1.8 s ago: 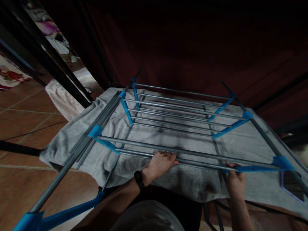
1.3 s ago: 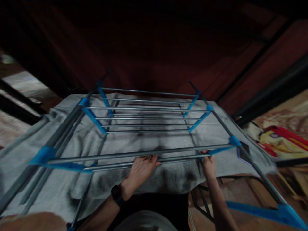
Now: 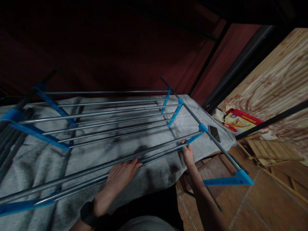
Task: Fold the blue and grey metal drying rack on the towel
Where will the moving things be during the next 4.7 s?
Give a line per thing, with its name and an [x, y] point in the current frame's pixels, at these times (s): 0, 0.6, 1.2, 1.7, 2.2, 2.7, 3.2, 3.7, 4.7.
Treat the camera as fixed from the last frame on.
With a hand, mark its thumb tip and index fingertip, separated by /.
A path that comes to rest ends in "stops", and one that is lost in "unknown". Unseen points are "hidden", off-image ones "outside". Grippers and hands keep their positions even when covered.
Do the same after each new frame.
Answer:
blue and grey metal drying rack: [125, 136] [126, 142] [127, 143] [127, 143] [128, 143] [128, 143] [126, 144] [121, 147] [123, 146]
left hand: [139, 165]/[136, 166] [140, 168]/[137, 165] [139, 169]/[135, 169] [139, 169]/[135, 168] [139, 169]/[134, 169] [126, 178]/[129, 168] [45, 218]/[22, 221] [39, 205]/[38, 195] [44, 203]/[37, 197]
right hand: [183, 144]/[183, 143] [182, 146]/[184, 144] [182, 146]/[184, 145] [182, 146]/[184, 145] [182, 146]/[184, 145] [181, 147]/[183, 143] [171, 172]/[171, 166] [107, 184]/[97, 180] [104, 184]/[96, 181]

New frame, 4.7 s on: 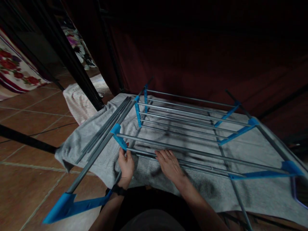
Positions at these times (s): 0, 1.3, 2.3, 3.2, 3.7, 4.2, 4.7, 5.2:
blue and grey metal drying rack: [177, 140] [180, 134] [180, 134] [175, 137] [177, 140] [175, 137] [180, 136] [184, 136]
left hand: [129, 150]/[127, 145] [176, 164]/[179, 161] [177, 164]/[179, 161] [168, 164]/[167, 163] [168, 164]/[168, 165] [166, 164]/[167, 164] [165, 172]/[176, 171] [180, 163]/[182, 157]
right hand: [159, 160]/[154, 155] [230, 181]/[233, 175] [230, 178]/[232, 176] [228, 178]/[233, 181] [227, 178]/[233, 181] [227, 178]/[231, 180] [238, 181]/[244, 176] [249, 178]/[255, 170]

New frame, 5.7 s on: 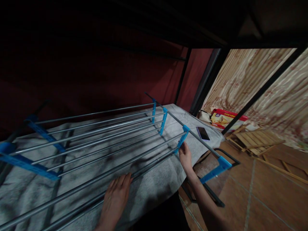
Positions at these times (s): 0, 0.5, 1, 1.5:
left hand: [129, 182]/[132, 175] [135, 181]/[146, 168] [134, 162]/[143, 152] [138, 176]/[149, 165]
right hand: [180, 151]/[181, 141] [185, 138]/[187, 130] [184, 136]/[183, 130] [182, 144]/[186, 135]

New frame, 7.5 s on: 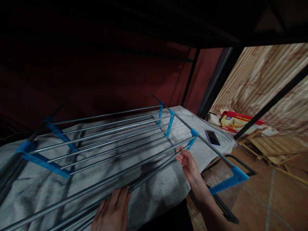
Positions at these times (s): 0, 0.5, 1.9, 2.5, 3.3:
blue and grey metal drying rack: [132, 154] [132, 154] [120, 162] [115, 169] [112, 169]
right hand: [182, 150]/[181, 150] [191, 151]/[194, 146] [175, 172]/[174, 162] [146, 179]/[130, 178] [145, 179]/[129, 178]

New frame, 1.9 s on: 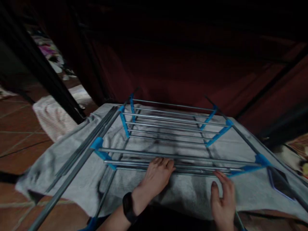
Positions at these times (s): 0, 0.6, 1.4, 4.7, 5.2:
left hand: [172, 169]/[172, 167] [166, 173]/[169, 167] [92, 150]/[104, 153] [97, 153]/[106, 154] [94, 154]/[102, 152]
right hand: [215, 185]/[217, 174] [183, 171]/[171, 161] [182, 171]/[170, 162] [115, 162]/[114, 159] [112, 162]/[115, 156]

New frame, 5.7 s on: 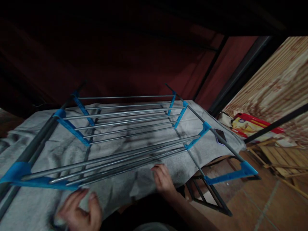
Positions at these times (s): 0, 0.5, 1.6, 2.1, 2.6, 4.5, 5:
blue and grey metal drying rack: [137, 141] [137, 141] [145, 135] [145, 136] [144, 136] [130, 144] [130, 146]
left hand: [100, 193]/[95, 181] [153, 177]/[165, 174] [172, 140]/[177, 136] [172, 140]/[177, 136] [171, 140]/[176, 137] [129, 154]/[134, 148] [100, 172]/[100, 166]
right hand: [156, 175]/[151, 172] [197, 149]/[201, 142] [202, 132]/[200, 128] [201, 132]/[200, 128] [202, 132]/[200, 127] [174, 156]/[174, 151] [146, 151]/[144, 147]

